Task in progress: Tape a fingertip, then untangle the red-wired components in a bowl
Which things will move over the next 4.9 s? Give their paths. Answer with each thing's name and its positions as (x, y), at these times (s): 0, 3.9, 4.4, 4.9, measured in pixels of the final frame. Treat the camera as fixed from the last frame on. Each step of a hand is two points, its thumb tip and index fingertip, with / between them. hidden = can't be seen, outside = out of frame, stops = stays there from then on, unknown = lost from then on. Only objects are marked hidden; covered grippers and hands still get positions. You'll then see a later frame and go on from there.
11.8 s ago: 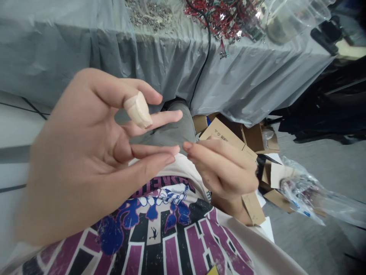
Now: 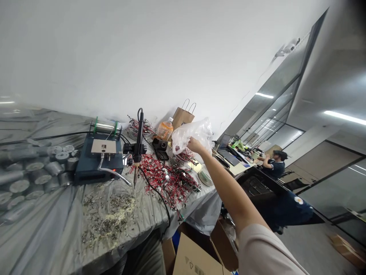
right hand: (181, 145)/(183, 142) (190, 151)/(192, 150) (191, 153)/(193, 153) (182, 155)/(183, 154)

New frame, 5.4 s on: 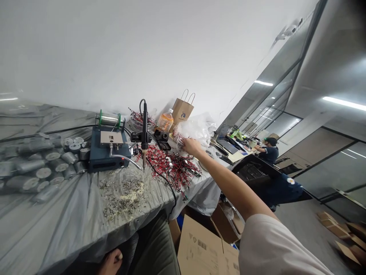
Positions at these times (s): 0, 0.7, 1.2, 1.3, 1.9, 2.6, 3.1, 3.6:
clear plastic bowl of red-wired components: (181, 144) (200, 122) (174, 145) (175, 148) stops
right hand: (181, 148)/(184, 146) (204, 126)/(203, 126) (177, 150)/(177, 147) (182, 146)/(179, 141) (185, 149)/(184, 146) (195, 140)/(195, 139) (195, 141)/(196, 142) (195, 143)/(197, 146)

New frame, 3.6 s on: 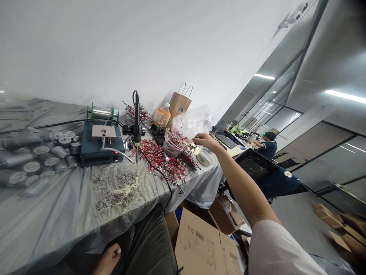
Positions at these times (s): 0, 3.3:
clear plastic bowl of red-wired components: (174, 144) (175, 136)
left hand: (115, 253)/(117, 256) (131, 259)/(129, 253)
right hand: (192, 137)/(194, 140) (185, 129)/(185, 130)

